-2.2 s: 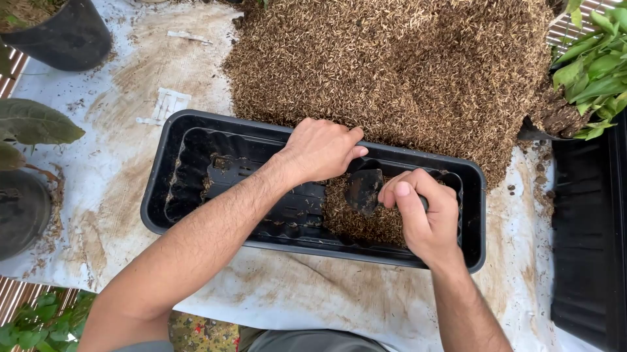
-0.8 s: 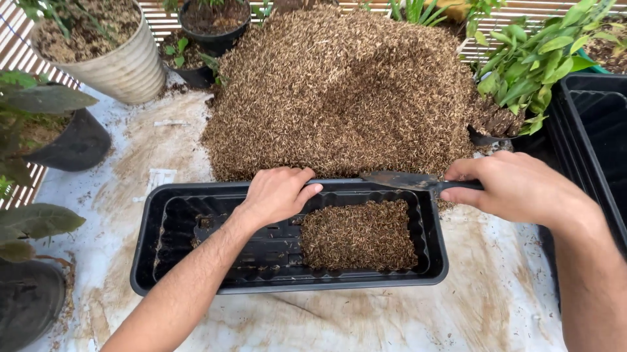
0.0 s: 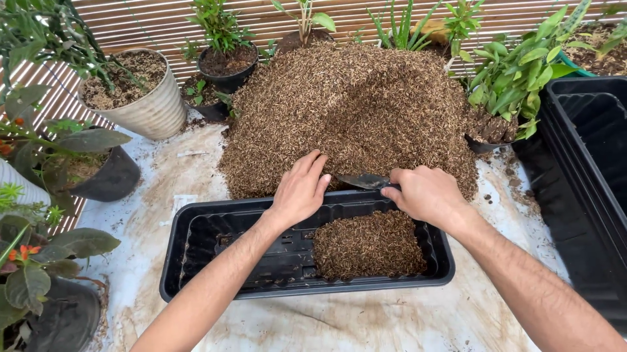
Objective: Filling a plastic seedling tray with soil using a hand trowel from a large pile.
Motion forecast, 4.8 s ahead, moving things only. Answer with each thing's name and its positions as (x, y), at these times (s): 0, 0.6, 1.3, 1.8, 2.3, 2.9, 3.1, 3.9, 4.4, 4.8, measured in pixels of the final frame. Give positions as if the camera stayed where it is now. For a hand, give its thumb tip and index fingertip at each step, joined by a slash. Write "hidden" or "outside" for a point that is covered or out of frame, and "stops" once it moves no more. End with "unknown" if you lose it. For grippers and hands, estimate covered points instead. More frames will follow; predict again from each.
black hand trowel: (380, 183) (377, 173) (386, 155) (383, 152) (383, 153) (395, 162) (407, 177) (405, 247) (407, 218) (455, 176)
left hand: (327, 177)/(326, 159) (327, 170)/(330, 151) (328, 166)/(331, 147) (338, 163)/(340, 143) (342, 162)/(344, 141) (342, 159)/(345, 138) (346, 162)/(352, 145) (342, 251)/(352, 243) (347, 224)/(353, 222) (355, 160)/(359, 147)
right hand: (386, 194)/(392, 189) (385, 182)/(392, 178) (391, 166)/(396, 161) (392, 161)/(395, 151) (391, 163)/(395, 154) (405, 173)/(409, 161) (417, 188)/(424, 173) (418, 256)/(423, 241) (426, 229)/(431, 222) (469, 192)/(484, 186)

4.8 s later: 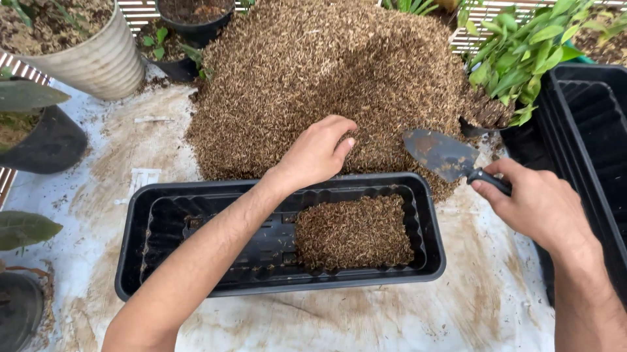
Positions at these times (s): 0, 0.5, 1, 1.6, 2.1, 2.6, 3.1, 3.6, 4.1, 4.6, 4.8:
black hand trowel: (458, 165) (413, 149) (384, 136) (403, 147) (409, 218) (394, 224) (410, 184) (467, 176) (398, 148) (406, 139) (413, 147)
left hand: (353, 142)/(356, 127) (349, 132)/(348, 109) (347, 129)/(348, 104) (346, 135)/(354, 106) (334, 207)/(346, 190) (327, 227)/(337, 217) (333, 182)/(345, 174) (340, 137)/(347, 118) (344, 128)/(348, 109) (341, 120)/(348, 99) (343, 125)/(350, 98)
right hand: (473, 184)/(487, 177) (421, 164)/(427, 157) (390, 150)/(395, 144) (414, 159)/(415, 149) (423, 234)/(425, 216) (407, 236)/(407, 216) (435, 205)/(445, 183) (483, 192)/(496, 184) (404, 159)/(407, 151) (417, 153)/(416, 142) (423, 158)/(427, 151)

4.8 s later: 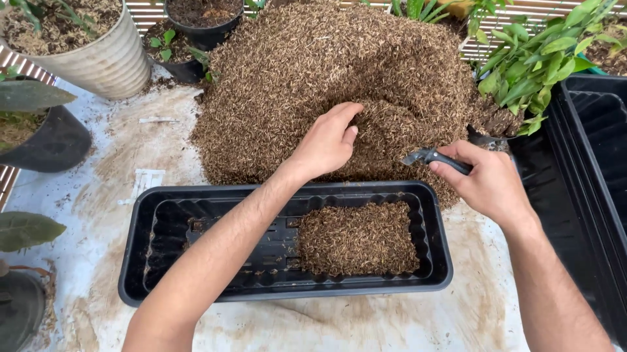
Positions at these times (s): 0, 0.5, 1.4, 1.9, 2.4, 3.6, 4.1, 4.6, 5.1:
black hand trowel: (423, 155) (409, 235) (400, 252) (472, 179) (425, 179) (402, 156) (415, 191) (383, 249) (387, 238)
left hand: (353, 132)/(361, 104) (334, 206)/(343, 187) (334, 209)/(336, 208) (345, 157)/(348, 145) (339, 165)/(340, 128) (348, 143)/(345, 109) (346, 173)/(352, 145) (312, 249)/(324, 231) (317, 235)/(330, 222)
right hand: (433, 167)/(437, 160) (424, 249)/(421, 229) (423, 257)/(426, 265) (494, 200)/(501, 188) (436, 191)/(436, 184) (409, 163)/(409, 153) (425, 202)/(426, 187) (396, 264)/(394, 243) (416, 252)/(412, 239)

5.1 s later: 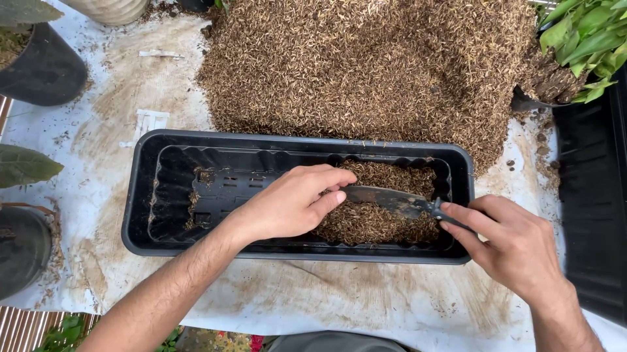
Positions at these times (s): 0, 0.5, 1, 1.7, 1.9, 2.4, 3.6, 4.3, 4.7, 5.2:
black hand trowel: (416, 205) (490, 135) (441, 122) (429, 119) (434, 120) (431, 111) (454, 161) (404, 189) (434, 183) (507, 241)
left hand: (341, 196)/(355, 183) (379, 105)/(386, 87) (373, 96)/(380, 71) (371, 95)/(380, 71) (371, 95)/(380, 69) (370, 91)/(379, 67) (373, 152)/(394, 122) (319, 195)/(334, 180) (317, 167)/(325, 153) (313, 156)/(316, 136)
right hand: (447, 223)/(445, 209) (511, 159)/(520, 146) (451, 135)/(448, 126) (437, 129)/(435, 118) (442, 131)/(441, 120) (440, 122)/(437, 110) (473, 183)/(477, 162) (426, 208)/(423, 188) (463, 207)/(468, 186) (539, 250)/(591, 231)

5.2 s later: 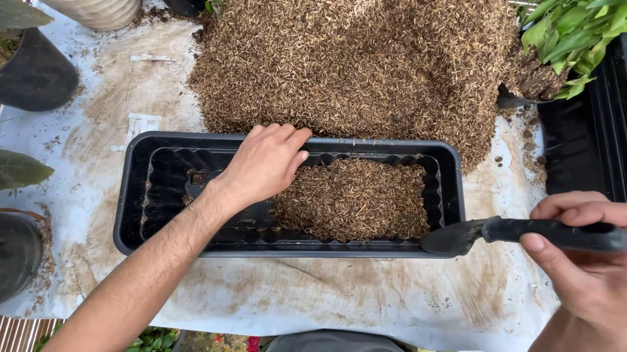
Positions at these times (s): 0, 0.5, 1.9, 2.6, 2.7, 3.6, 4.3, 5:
black hand trowel: (495, 231) (486, 215) (411, 208) (409, 215) (393, 210) (371, 209) (379, 213) (385, 219)
left hand: (306, 154)/(309, 134) (314, 148)/(304, 149) (316, 143)/(305, 143) stops
right hand: (525, 238)/(572, 218) outside/(581, 224) (493, 192)/(479, 210) (499, 199)/(482, 216) (468, 197)/(456, 213) (439, 198)/(428, 215) (470, 200)/(448, 217) (504, 210)/(472, 224)

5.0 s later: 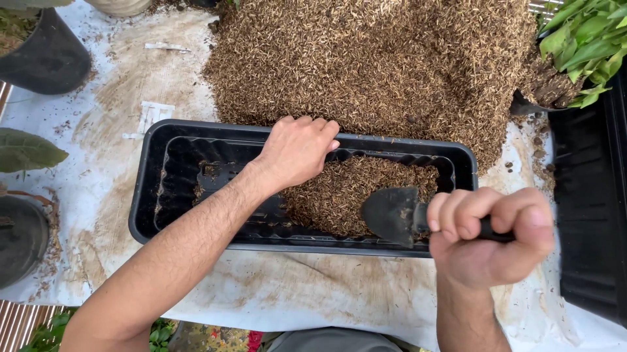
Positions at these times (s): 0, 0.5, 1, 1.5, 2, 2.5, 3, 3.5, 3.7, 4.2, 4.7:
black hand trowel: (411, 216) (391, 213) (371, 212) (388, 220) (386, 210) (352, 209) (358, 210) (368, 210) (362, 210) (381, 210) (482, 185)
right hand: (538, 211)/(501, 224) (467, 196)/(449, 214) (442, 200)/(425, 215) (490, 211)/(464, 225) (479, 181)/(458, 198) (418, 184)/(400, 207) (439, 199)/(422, 215) (460, 186)/(438, 204) (460, 194)/(435, 212) (484, 187)/(460, 206) outside/(584, 192)

